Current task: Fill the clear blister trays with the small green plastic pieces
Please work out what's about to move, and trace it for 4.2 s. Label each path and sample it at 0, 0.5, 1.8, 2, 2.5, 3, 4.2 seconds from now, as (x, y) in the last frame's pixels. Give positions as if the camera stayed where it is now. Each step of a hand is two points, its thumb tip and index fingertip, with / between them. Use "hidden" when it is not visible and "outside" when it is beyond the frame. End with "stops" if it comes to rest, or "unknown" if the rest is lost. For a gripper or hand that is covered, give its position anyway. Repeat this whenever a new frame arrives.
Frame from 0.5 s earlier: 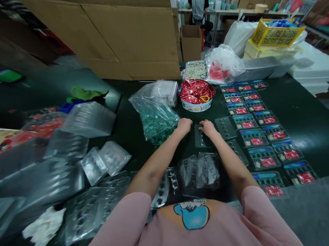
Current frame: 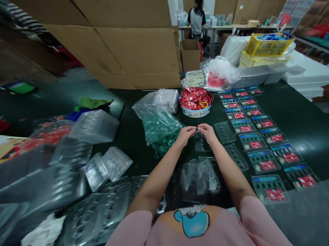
small green plastic piece: (197, 128) (197, 131) (198, 128) (201, 132) (203, 134) hidden hidden
left hand: (197, 131)/(197, 128) (197, 133)/(197, 131) (199, 130)/(198, 127) (200, 134)/(201, 132) (203, 136)/(204, 138) (191, 141)/(194, 140) (193, 139)/(192, 135)
right hand: (197, 128)/(197, 127) (198, 132)/(198, 130) (205, 131)/(202, 127) (209, 130)/(207, 127) (208, 130)/(206, 128) (190, 133)/(186, 131) (193, 139)/(193, 137)

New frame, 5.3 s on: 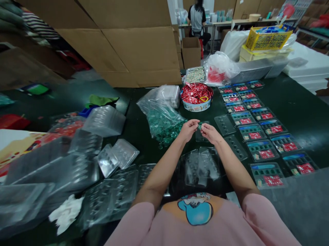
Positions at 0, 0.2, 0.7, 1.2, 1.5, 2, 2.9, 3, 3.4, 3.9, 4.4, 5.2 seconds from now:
small green plastic piece: (199, 126) (201, 128) (205, 122) (202, 128) (202, 129) (202, 129) (201, 129) (201, 129) (200, 129) hidden hidden hidden
left hand: (199, 125)/(199, 122) (201, 126)/(201, 121) (204, 124)/(205, 121) (200, 129)/(203, 126) (200, 130)/(203, 128) (200, 129)/(203, 128) (198, 131)/(201, 129) (198, 131)/(201, 130) (197, 130)/(201, 129) (184, 135)/(187, 133) (192, 129)/(192, 127) (189, 134)/(189, 129)
right hand: (200, 127)/(202, 129) (201, 126)/(203, 128) (205, 121)/(207, 122) (206, 126)/(207, 126) (206, 129)/(206, 129) (205, 131)/(202, 130) (202, 131)/(200, 130) (202, 131)/(200, 130) (202, 131)/(200, 130) (199, 132)/(200, 130) (194, 131)/(193, 128) (190, 130)/(189, 130)

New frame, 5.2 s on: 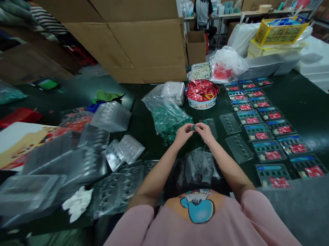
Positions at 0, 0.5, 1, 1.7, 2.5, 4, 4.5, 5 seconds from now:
small green plastic piece: (193, 128) (198, 126) (205, 123) (218, 125) (211, 127) (209, 134) (208, 134) hidden
left hand: (194, 132)/(194, 127) (193, 131)/(194, 130) (191, 137)/(196, 132) (205, 131)/(206, 130) (202, 131)/(205, 130) (207, 134)/(208, 133) (207, 135)/(209, 135) (192, 132)/(194, 133)
right hand: (195, 127)/(194, 127) (198, 127)/(196, 126) (204, 122)/(205, 121) (218, 125)/(217, 124) (212, 127)/(211, 127) (210, 134)/(209, 133) (209, 136)/(207, 135) (206, 133)/(204, 131)

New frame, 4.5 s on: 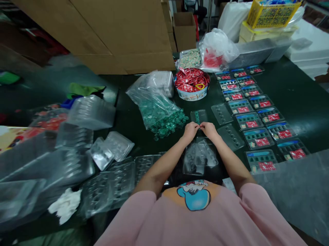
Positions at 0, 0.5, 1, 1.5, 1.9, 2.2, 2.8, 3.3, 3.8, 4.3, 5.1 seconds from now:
small green plastic piece: hidden hidden (187, 121) (196, 119) (206, 112) (219, 104) (216, 105) (215, 109) stops
left hand: (199, 127)/(201, 128) (184, 125)/(186, 126) (187, 121)/(187, 120) (197, 121)/(194, 120) (197, 120)/(195, 118) (192, 122)/(191, 121) (194, 130)/(195, 127) (193, 130)/(195, 127) (183, 129)/(184, 130) (185, 120)/(185, 117) (184, 120)/(184, 117)
right hand: (201, 128)/(199, 127) (198, 125)/(196, 124) (189, 124)/(187, 120) (197, 121)/(194, 120) (207, 114)/(205, 112) (220, 106)/(218, 103) (217, 107)/(215, 105) (216, 108)/(216, 107) (188, 120)/(187, 118) (187, 120)/(186, 116) (187, 120)/(186, 118)

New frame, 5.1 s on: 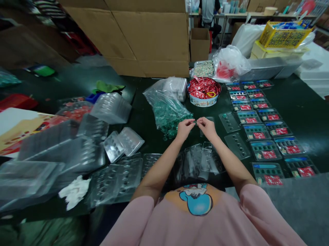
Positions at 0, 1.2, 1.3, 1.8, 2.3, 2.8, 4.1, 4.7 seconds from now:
left hand: (195, 124)/(195, 120) (196, 126)/(198, 122) (196, 127)/(198, 122) (192, 124)/(195, 118) (194, 125)/(196, 119) (189, 121)/(190, 115) (191, 125)/(194, 121) (193, 124)/(197, 123)

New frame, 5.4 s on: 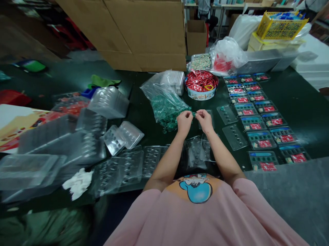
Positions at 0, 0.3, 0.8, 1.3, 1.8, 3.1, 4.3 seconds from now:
small green plastic piece: (195, 114) (195, 115) (197, 116) (201, 117) (200, 117) (231, 103) (223, 109)
left hand: (191, 114)/(193, 115) (193, 116)/(195, 116) (195, 118)/(197, 118) (200, 121)/(202, 114) (199, 119)/(201, 115) (223, 108)/(225, 108) (221, 113)/(221, 112)
right hand: (196, 114)/(196, 114) (195, 116)/(196, 114) (198, 116)/(197, 114) (198, 117)/(201, 117) (199, 119)/(200, 115) (232, 106)/(231, 104) (225, 111)/(222, 110)

